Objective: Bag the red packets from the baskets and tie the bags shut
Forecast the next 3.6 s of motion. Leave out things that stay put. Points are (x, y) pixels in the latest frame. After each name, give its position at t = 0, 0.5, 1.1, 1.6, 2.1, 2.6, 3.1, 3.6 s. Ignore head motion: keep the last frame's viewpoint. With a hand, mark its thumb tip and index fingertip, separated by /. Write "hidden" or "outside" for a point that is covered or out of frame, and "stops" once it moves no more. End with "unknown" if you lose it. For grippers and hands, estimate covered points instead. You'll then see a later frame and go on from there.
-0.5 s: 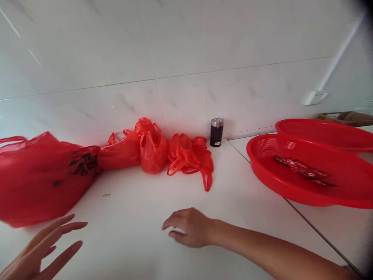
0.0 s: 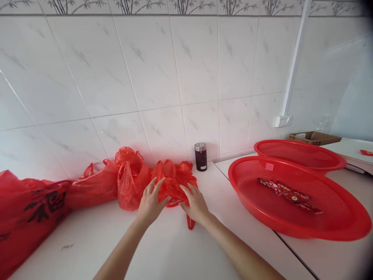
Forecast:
red plastic bag: (169, 187) (162, 196) (170, 202) (178, 204) (177, 195) (184, 195) (182, 206) (186, 235)
red plastic bag: (188, 191) (203, 185) (211, 183) stops
left hand: (166, 197)/(163, 182) (154, 200)/(156, 197) (142, 199)/(146, 194) (162, 204)/(161, 193) (169, 207)/(169, 196) (174, 203)/(172, 195) (164, 211)/(165, 201) (168, 209)/(168, 204)
right hand: (183, 204)/(182, 187) (217, 181)/(215, 176) (192, 193)/(190, 190) (202, 185)/(199, 179) (215, 184)/(211, 178) (220, 207)/(214, 202) (203, 201)/(197, 182) (200, 207)/(193, 198)

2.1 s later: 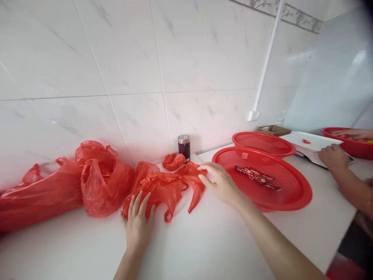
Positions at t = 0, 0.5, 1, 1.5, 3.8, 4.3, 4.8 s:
red plastic bag: (160, 193) (169, 192) (168, 204) (173, 234) hidden hidden outside
bunch of red packets: (258, 177) (258, 177) (258, 177) (258, 177) (258, 177) (264, 203) (265, 207)
red plastic basket: (262, 179) (262, 179) (262, 179) (262, 179) (262, 179) (252, 193) (257, 197)
left hand: (152, 206)/(151, 195) (158, 202)/(155, 194) (148, 215)/(148, 203) (153, 213)/(153, 206) unknown
right hand: (202, 178)/(198, 171) (208, 200)/(201, 196) (190, 196)/(183, 177) (187, 203)/(180, 194) (250, 202)/(243, 194) (263, 216)/(241, 183) (273, 226)/(246, 192)

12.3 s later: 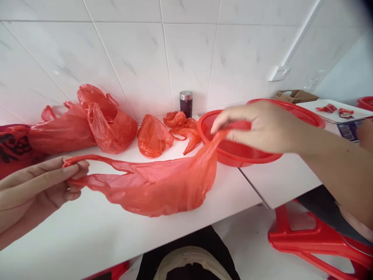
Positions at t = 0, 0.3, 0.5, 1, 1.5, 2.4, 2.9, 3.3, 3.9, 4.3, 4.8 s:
red plastic bag: (160, 185) (164, 174) (154, 176) (145, 199) (149, 184) (155, 179) (159, 184) (162, 177) (164, 171) (152, 177) (80, 181)
right hand: (221, 140)/(213, 144) (209, 105)/(196, 107) (186, 106)/(177, 108) (147, 132)/(131, 123) (147, 143)/(139, 137) (169, 150)/(176, 154) (152, 175)/(162, 164) (173, 171)/(170, 164) (177, 161)/(173, 162) (168, 171)/(171, 177) (163, 183)/(172, 186)

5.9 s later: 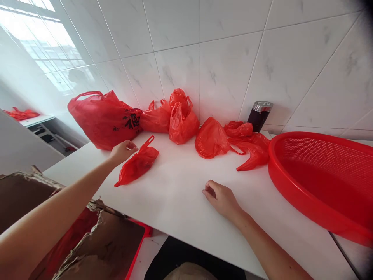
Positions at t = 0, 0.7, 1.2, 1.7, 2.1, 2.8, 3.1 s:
red plastic bag: (138, 166) (105, 149) (116, 161) hidden hidden hidden hidden
red plastic bag: (254, 151) (254, 151) (254, 151) (254, 151) (250, 150) (245, 196) (241, 195)
left hand: (141, 151)/(136, 150) (104, 144)/(99, 140) unknown
right hand: (206, 191)/(210, 195) (206, 192)/(210, 196) (209, 194)/(207, 189) (273, 202)/(269, 188) (232, 177)/(238, 171) outside outside

